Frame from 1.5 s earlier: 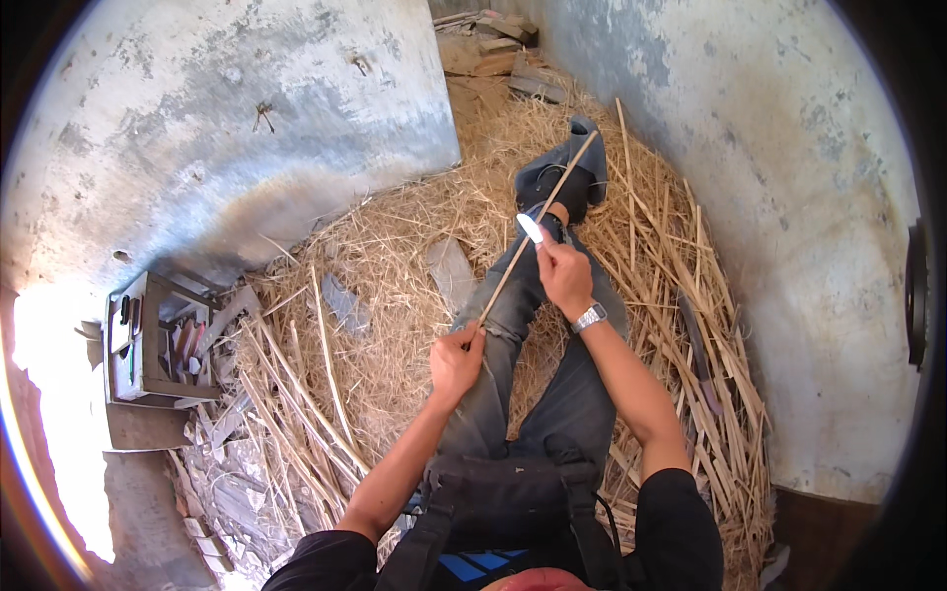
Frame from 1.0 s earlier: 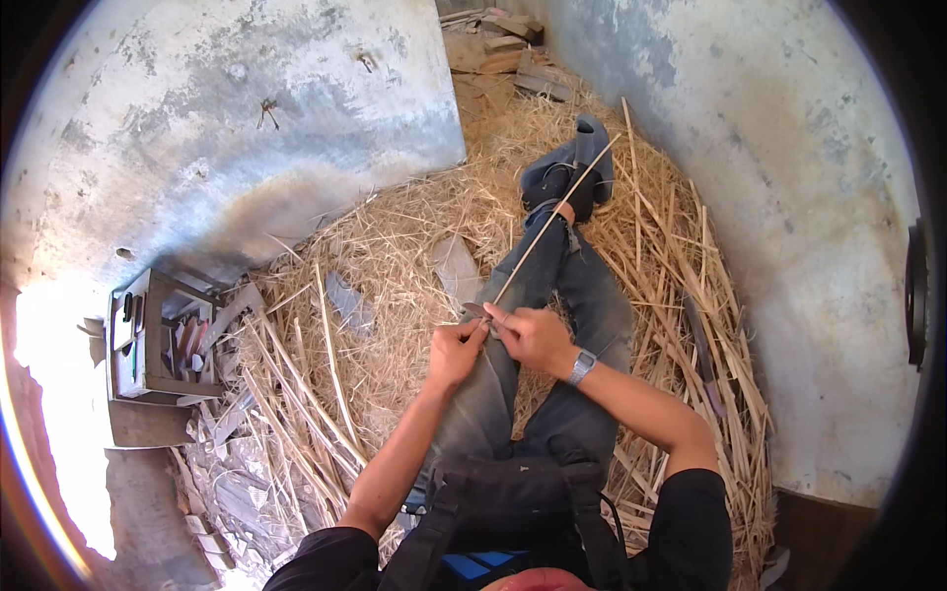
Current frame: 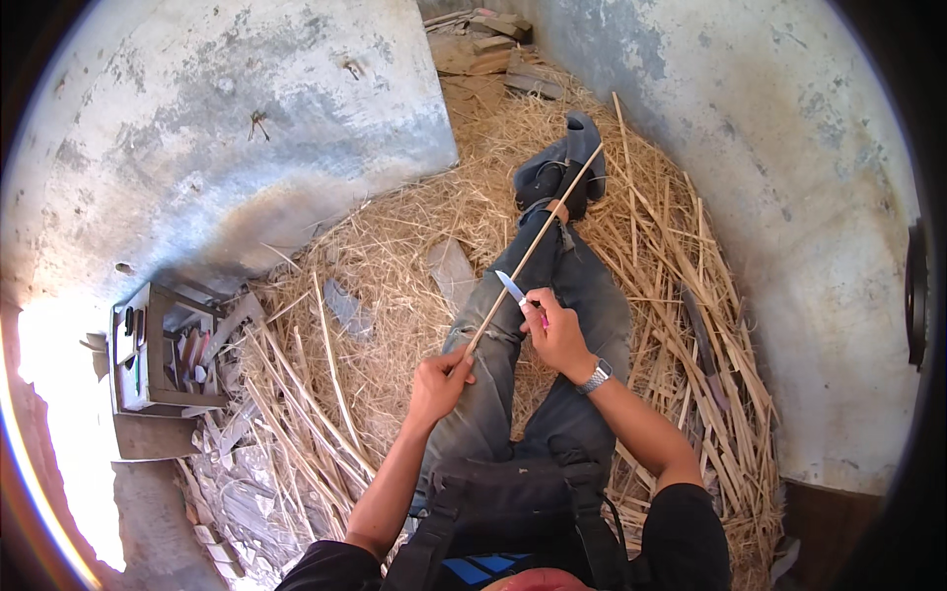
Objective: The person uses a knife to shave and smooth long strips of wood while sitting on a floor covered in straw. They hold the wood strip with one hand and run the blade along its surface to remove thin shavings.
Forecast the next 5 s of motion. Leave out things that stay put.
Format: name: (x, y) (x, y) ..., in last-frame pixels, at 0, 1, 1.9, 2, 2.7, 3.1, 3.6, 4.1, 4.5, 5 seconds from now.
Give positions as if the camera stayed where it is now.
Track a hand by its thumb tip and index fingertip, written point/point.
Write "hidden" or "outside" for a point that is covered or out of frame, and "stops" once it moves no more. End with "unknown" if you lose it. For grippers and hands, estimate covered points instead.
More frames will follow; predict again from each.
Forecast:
long thin wood strip: (500, 297) (472, 358) (475, 306) (496, 307) (500, 304) (488, 323) (486, 327) (491, 324) (490, 325) (481, 339)
small knife with pink handle: (521, 298) (504, 317) (578, 248) (549, 251) (489, 330) (489, 325) (534, 268) (508, 311) (489, 345) (555, 264)
left hand: (469, 360)/(468, 350) (415, 442)/(414, 434) (408, 415)/(406, 406) (429, 400)/(426, 391) (468, 363)/(470, 355) (447, 395)/(442, 379) (435, 415)/(432, 402) (451, 398)/(448, 385) (447, 400)/(446, 386) (432, 417)/(434, 402)
right hand: (526, 306)/(527, 303) (506, 327)/(526, 328) (554, 259)/(550, 260) (530, 267)/(532, 266) (495, 333)/(517, 346) (495, 333)/(521, 340) (538, 276)/(548, 291) (511, 320)/(533, 328) (495, 342)/(521, 348) (556, 270)/(572, 291)

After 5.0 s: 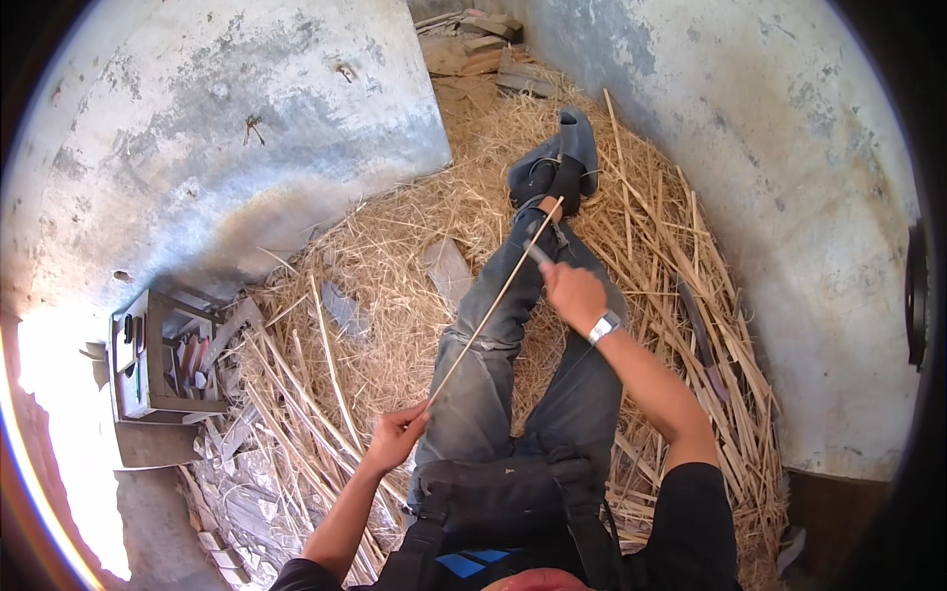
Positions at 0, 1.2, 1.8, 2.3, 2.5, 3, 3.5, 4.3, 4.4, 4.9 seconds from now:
long thin wood strip: (473, 337) (470, 308) (494, 312) (450, 375) (447, 381) (463, 361) (478, 329) (451, 370) (439, 392) (389, 463)
small knife with pink handle: (543, 260) (510, 288) (484, 331) (546, 254) (576, 230) (561, 243) (496, 311) (483, 325) (484, 324) (610, 222)
left hand: (428, 416)/(430, 401) (440, 391)/(433, 378) (458, 385)/(454, 371) (401, 448)/(397, 437) (387, 466)/(384, 457) (409, 439)/(410, 435) (449, 380)/(447, 383) (414, 433)/(408, 435) (401, 456)/(398, 458) (348, 522)/(347, 525)
right hand: (544, 265)/(562, 285) (512, 298)/(534, 311) (494, 333)/(513, 343) (550, 258)/(559, 279) (573, 233)/(573, 257) (540, 243)/(542, 260) (500, 313)/(516, 326) (485, 334)/(508, 336) (487, 330)/(510, 333) (610, 229)/(618, 245)

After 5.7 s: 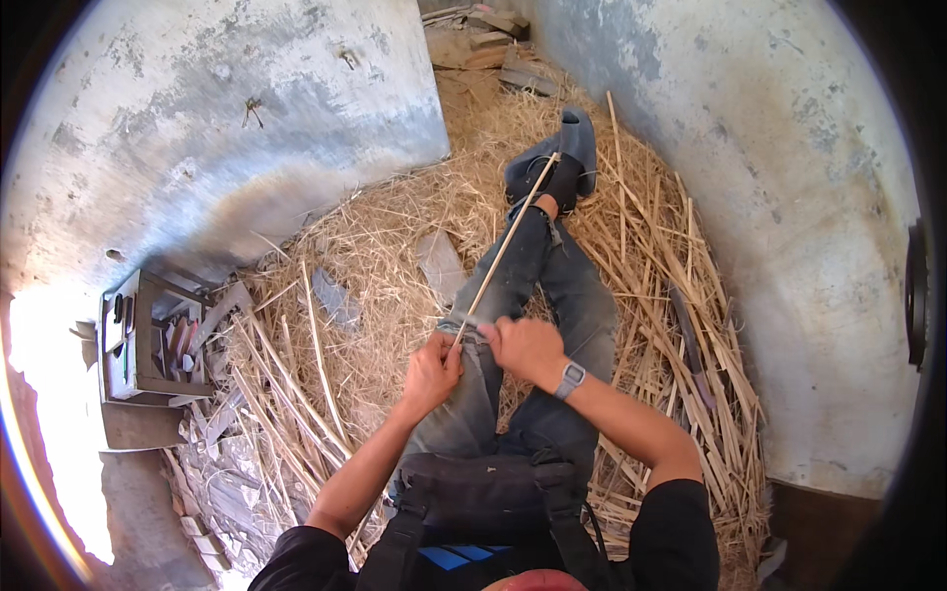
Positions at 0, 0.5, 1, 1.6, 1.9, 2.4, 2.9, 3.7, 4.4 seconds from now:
long thin wood strip: (484, 285) (485, 292) (482, 301) (474, 324) (460, 353) (446, 360) (447, 361) (481, 310) (449, 364)
small knife with pink handle: (478, 324) (515, 264) (470, 334) (486, 310) (533, 258) (500, 296) (554, 235) (485, 312) (496, 295)
left hand: (458, 346)/(454, 348) (456, 352)/(452, 356) (453, 362)/(455, 369) (442, 376)/(447, 382) (423, 412)/(427, 414) (404, 425)/(409, 428) (403, 427)/(407, 431) (444, 363)/(455, 376) (408, 416)/(411, 434)
right hand: (485, 328)/(511, 338) (515, 272)/(536, 289) (473, 340)/(502, 342) (488, 318)/(515, 322) (535, 266)/(555, 282) (504, 303)/(528, 312) (554, 246)/(559, 264) (489, 312)/(510, 330) (497, 304)/(519, 318)

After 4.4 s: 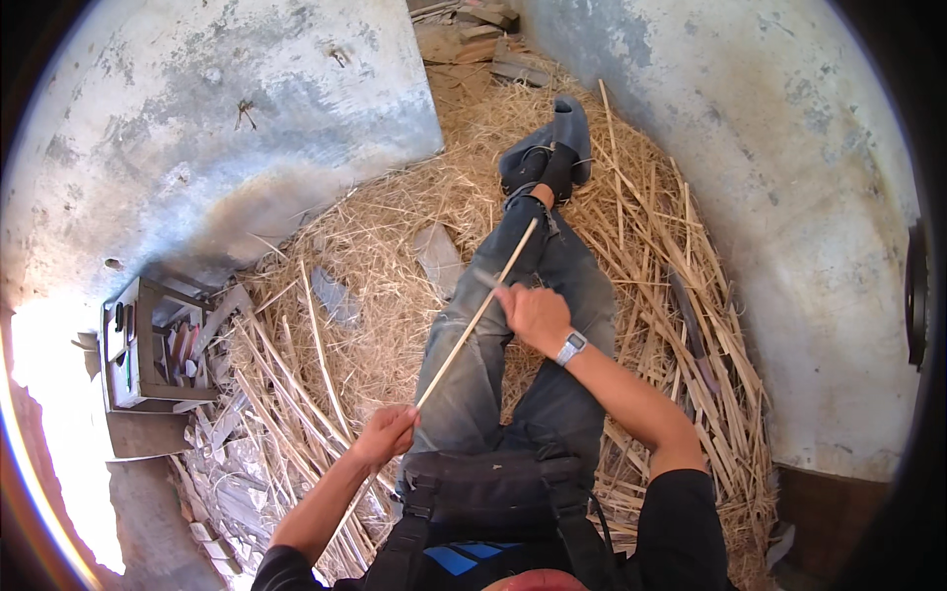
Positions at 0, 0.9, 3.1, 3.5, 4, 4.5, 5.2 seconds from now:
long thin wood strip: (451, 356) (466, 341) (455, 348) (444, 354) (453, 351) (473, 335) (500, 284)
small knife with pink handle: (496, 285) (476, 330) (583, 220) (558, 220) (525, 248) (531, 255) (502, 291)
left hand: (412, 410)/(416, 428) (424, 394)/(431, 408) (387, 421)/(399, 422) (381, 428)/(387, 415) (394, 427)/(402, 422) (424, 410)/(436, 404) (462, 346)/(473, 345)
right hand: (497, 294)/(520, 307) (484, 328)/(508, 338) (576, 216)/(569, 222) (565, 226)/(567, 240) (531, 250)/(536, 262) (534, 258)/(538, 273) (505, 301)/(513, 316)

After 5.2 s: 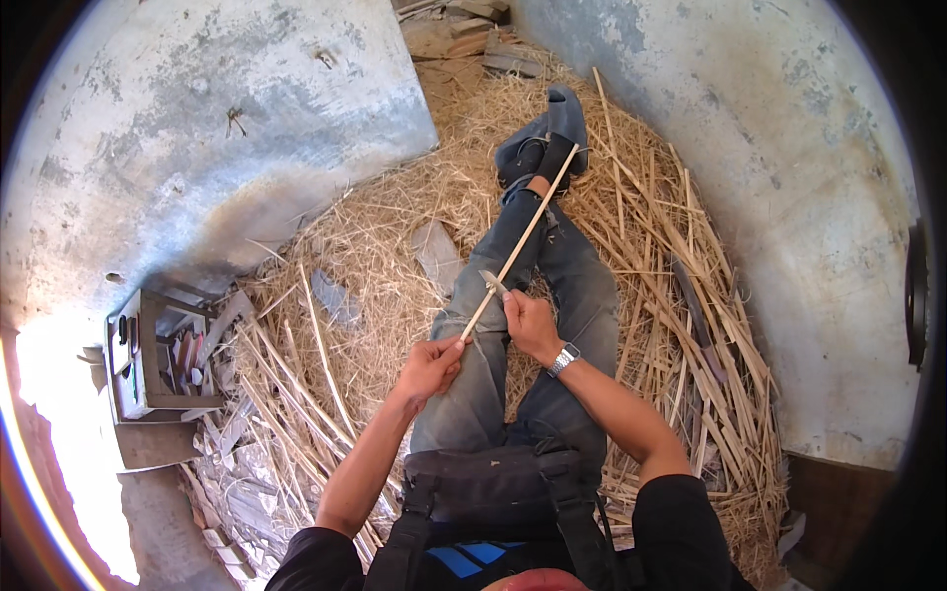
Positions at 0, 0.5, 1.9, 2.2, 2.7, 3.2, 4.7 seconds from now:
long thin wood strip: (497, 282) (505, 267) (504, 263) (498, 266) (508, 254) (498, 257) (512, 250)
small knife with pink handle: (500, 290) (480, 318) (502, 267) (507, 245) (482, 297) (503, 248) (493, 303)
left hand: (461, 347)/(473, 345) (470, 330)/(479, 339) (469, 313)/(482, 319) (464, 313)/(477, 317) (468, 310)/(481, 313) (462, 308)/(482, 311) (482, 314)/(494, 318)
right hand: (504, 299)/(512, 314) (492, 322)/(501, 335) (507, 274)/(513, 290) (512, 248)/(517, 263) (491, 299)/(500, 313) (509, 251)/(520, 267) (503, 307)/(510, 325)

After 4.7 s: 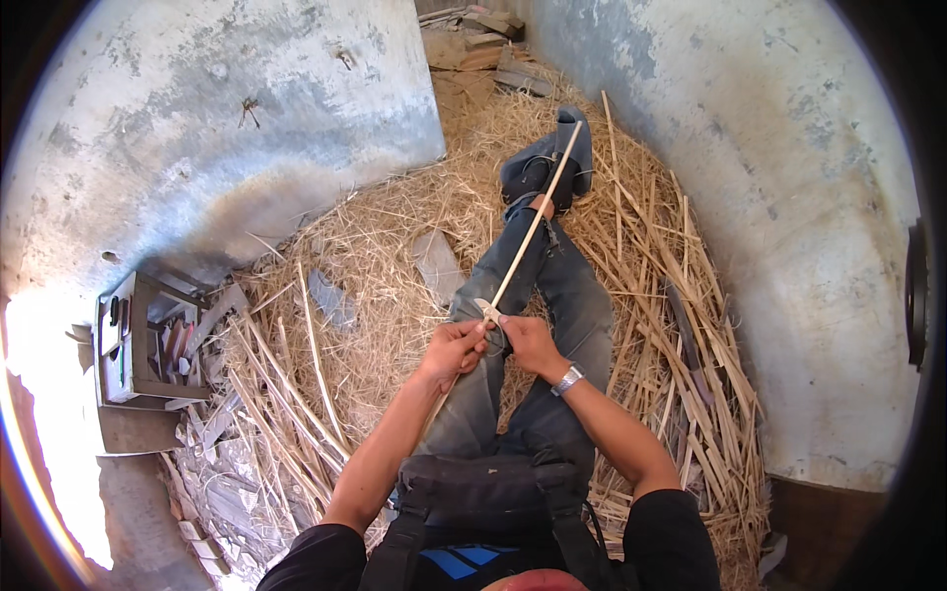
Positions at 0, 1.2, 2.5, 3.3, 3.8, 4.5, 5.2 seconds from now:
long thin wood strip: (515, 263) (393, 230) (592, 224) (363, 338) (497, 315) (490, 297) (472, 320)
small knife with pink handle: (493, 313) (505, 358) (634, 230) (567, 255) (552, 261) (513, 291) (470, 331)
left hand: (481, 324)/(492, 329) (394, 263)/(408, 268) (442, 348)/(451, 350) (368, 338)/(339, 339) (473, 409)/(476, 383) (466, 337)/(477, 345) (456, 354)/(465, 358)
right hand: (503, 318)/(508, 336) (491, 356)/(497, 359) (610, 212)/(600, 213) (548, 271)/(558, 274) (567, 265)/(561, 253) (523, 297)/(517, 311) (475, 337)/(496, 342)

